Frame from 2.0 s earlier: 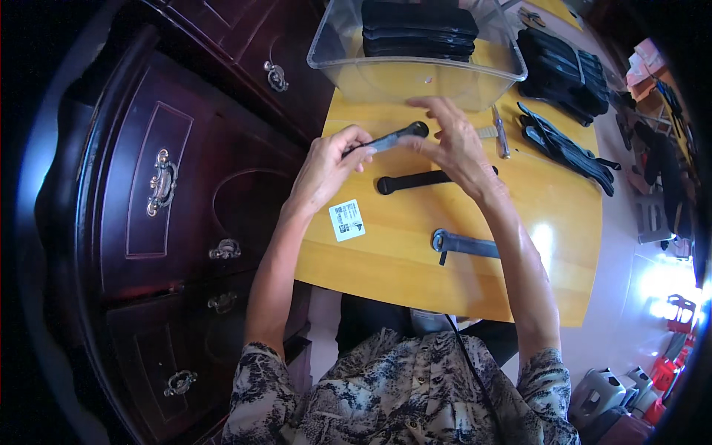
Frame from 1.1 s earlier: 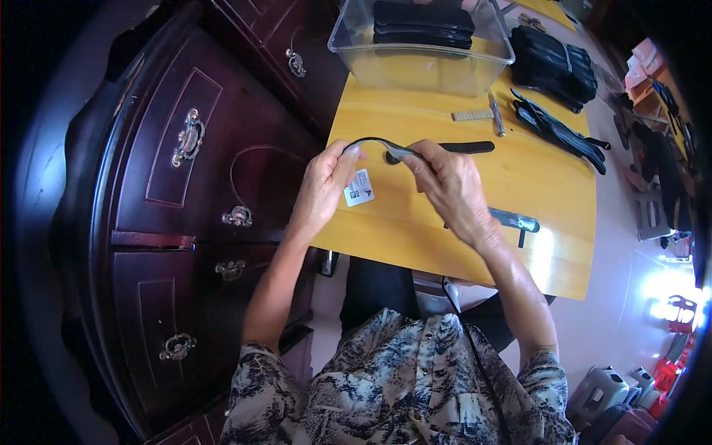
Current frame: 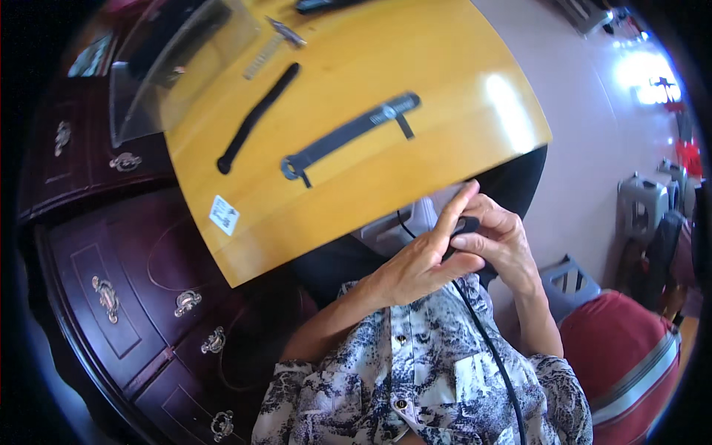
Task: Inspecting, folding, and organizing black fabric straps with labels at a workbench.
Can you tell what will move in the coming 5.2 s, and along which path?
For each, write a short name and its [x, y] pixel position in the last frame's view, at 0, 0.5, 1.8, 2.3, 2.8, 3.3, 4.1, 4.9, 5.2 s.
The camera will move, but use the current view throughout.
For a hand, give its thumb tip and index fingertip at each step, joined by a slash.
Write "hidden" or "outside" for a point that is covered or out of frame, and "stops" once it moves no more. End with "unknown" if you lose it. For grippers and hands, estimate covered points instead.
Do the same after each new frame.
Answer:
layered black fabric strap with white logo: [255, 116] [255, 116] [192, 155] [185, 246] [180, 250] [183, 225] [216, 195] [227, 200] [222, 197]
left hand: [479, 260]/[472, 184] [336, 195]/[339, 193] [178, 229]/[180, 202] [127, 255]/[142, 240] [125, 291]/[124, 264] [213, 280]/[164, 261] [262, 230]/[219, 209] [272, 238]/[233, 212] [265, 233]/[235, 209]
right hand: [454, 241]/[454, 220] [476, 227]/[466, 223] [194, 138]/[221, 154] [191, 254]/[200, 256] [256, 199]/[248, 207] [227, 132]/[221, 113] [256, 234]/[245, 225] [256, 235]/[253, 228] [258, 234]/[257, 224]

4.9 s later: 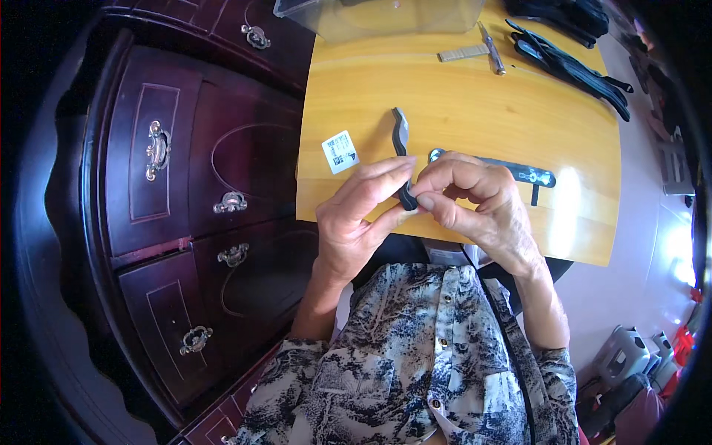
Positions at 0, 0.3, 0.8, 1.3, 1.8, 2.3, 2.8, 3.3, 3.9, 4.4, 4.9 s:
layered black fabric strap with white logo: [402, 152] [392, 145] [399, 148] [393, 147] [395, 146] [398, 141] [415, 145] [409, 143] [401, 137] [400, 135] [396, 129]
left hand: [417, 210]/[410, 168] [405, 199]/[410, 167] [416, 211]/[407, 173] [403, 212]/[395, 196] [394, 213]/[386, 211] [386, 203]/[384, 197] [385, 197]/[385, 187] [390, 198]/[381, 187] [379, 193]/[375, 182] [384, 191]/[380, 183] [392, 194]/[383, 186]
right hand: [427, 203]/[421, 195] [422, 202]/[420, 192] [422, 207]/[419, 197] [419, 209]/[416, 204] [405, 215]/[415, 209] [398, 209]/[405, 200] [394, 198]/[406, 192] [390, 196]/[402, 193] [391, 189]/[397, 184] [391, 189]/[397, 178] [396, 186]/[403, 180]

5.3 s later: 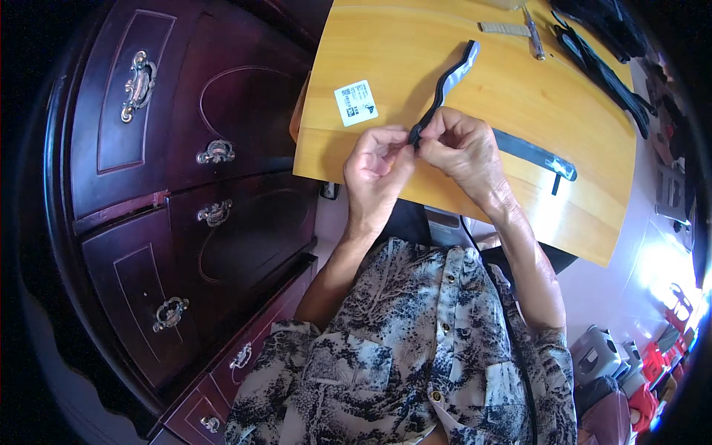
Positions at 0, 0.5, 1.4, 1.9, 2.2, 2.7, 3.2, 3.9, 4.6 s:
layered black fabric strap with white logo: [439, 96] [443, 99] [411, 79] [418, 96] [436, 91] [430, 104] [462, 180] [417, 104] [421, 103]
black fabric strap: hidden hidden hidden hidden [450, 116] [454, 126] [558, 83] [583, 125] [597, 109]
left hand: [415, 152]/[402, 136] [393, 141]/[396, 139] [393, 142]/[396, 139] [421, 141]/[417, 139] [416, 162]/[411, 159] [426, 177]/[416, 171] [394, 250]/[386, 243] [386, 179]/[378, 176] [408, 164]/[403, 151]
right hand: [421, 146]/[433, 151] [408, 145]/[423, 149] [445, 128]/[449, 111] [442, 126]/[446, 124] [471, 93]/[465, 93] [434, 142]/[421, 117] [599, 49]/[575, 41] [619, 133]/[611, 136] [442, 172]/[441, 157]

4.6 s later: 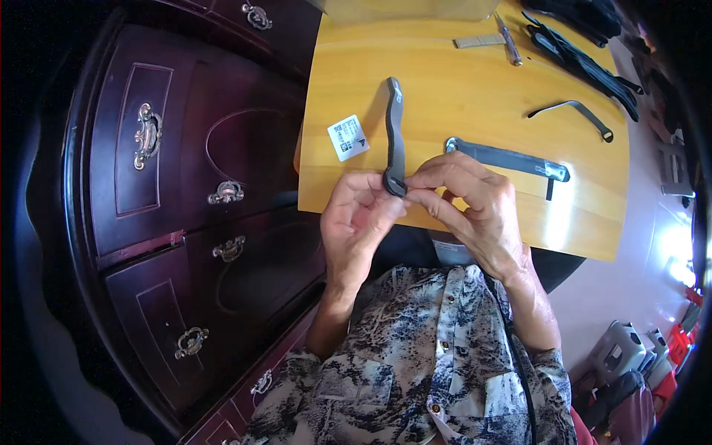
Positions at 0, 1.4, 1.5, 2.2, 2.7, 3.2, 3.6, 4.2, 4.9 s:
layered black fabric strap with white logo: [395, 136] [390, 145] [390, 140] [372, 126] [352, 113] [427, 108] [431, 117] [411, 115] [417, 111]
left hand: [390, 194]/[386, 183] [398, 208]/[386, 194] [394, 207]/[384, 190] [385, 189]/[385, 182] [392, 195]/[377, 184] [397, 195]/[385, 184] [398, 193]/[386, 184] stops
right hand: [421, 198]/[420, 184] [411, 203]/[419, 201] [402, 207]/[418, 203] [393, 189]/[384, 166] [407, 196]/[406, 178] [416, 201]/[415, 192] [419, 195]/[415, 189] [417, 186]/[409, 183] [414, 179]/[410, 181]

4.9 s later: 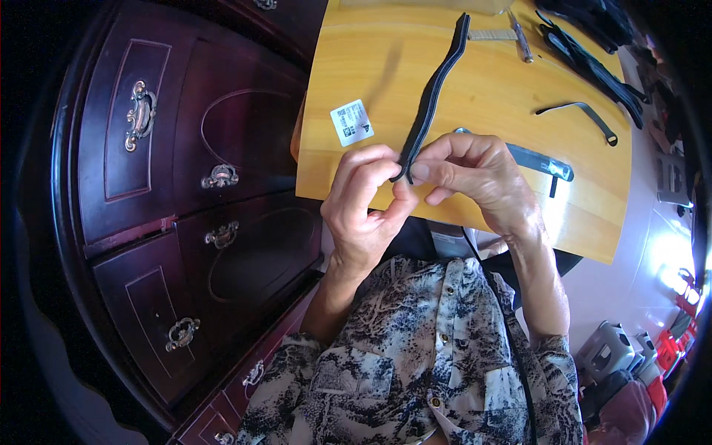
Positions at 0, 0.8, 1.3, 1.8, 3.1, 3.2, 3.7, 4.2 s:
layered black fabric strap with white logo: [429, 98] [441, 94] [438, 92] [419, 83] [400, 90] [385, 79] [411, 81] [411, 84]
left hand: [401, 177]/[395, 163] [410, 180]/[399, 166] [402, 171]/[399, 169] [397, 163]/[392, 164] [396, 170]/[391, 165] [392, 164]/[389, 160] [396, 166]/[388, 161] [402, 176]/[389, 174]
right hand: [424, 167]/[418, 169] [427, 170]/[423, 163] [413, 168]/[419, 169] [406, 163]/[414, 162] [397, 162]/[415, 172] [395, 164]/[416, 176] [403, 162]/[417, 164] [405, 175]/[428, 187]

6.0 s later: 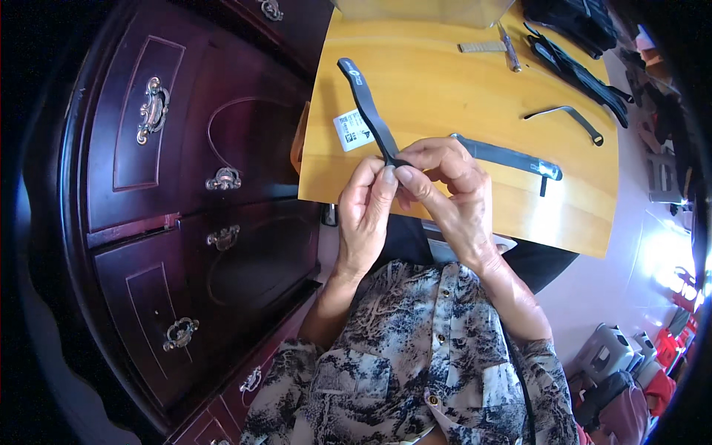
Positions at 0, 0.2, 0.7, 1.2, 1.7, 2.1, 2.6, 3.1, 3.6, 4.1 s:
layered black fabric strap with white logo: [369, 113] [380, 127] [417, 128] [428, 121] [445, 146] [398, 122] [410, 68] [431, 64] stops
black fabric strap with white logo: hidden hidden [444, 145] [442, 120] [440, 95] hidden [590, 189] [507, 199] [481, 216] [485, 188]
left hand: [394, 171]/[406, 175] [399, 176]/[410, 184] [396, 202]/[398, 215] [398, 191]/[419, 175] [409, 201]/[414, 217] [372, 208]/[379, 220] [392, 102]/[394, 123] [417, 127]/[427, 160] [445, 204]/[453, 199] [421, 178]/[421, 179]
right hand: [401, 177]/[409, 164] [419, 160]/[421, 159] [471, 115]/[459, 127] [415, 203]/[413, 138] [437, 129]/[432, 118] unknown

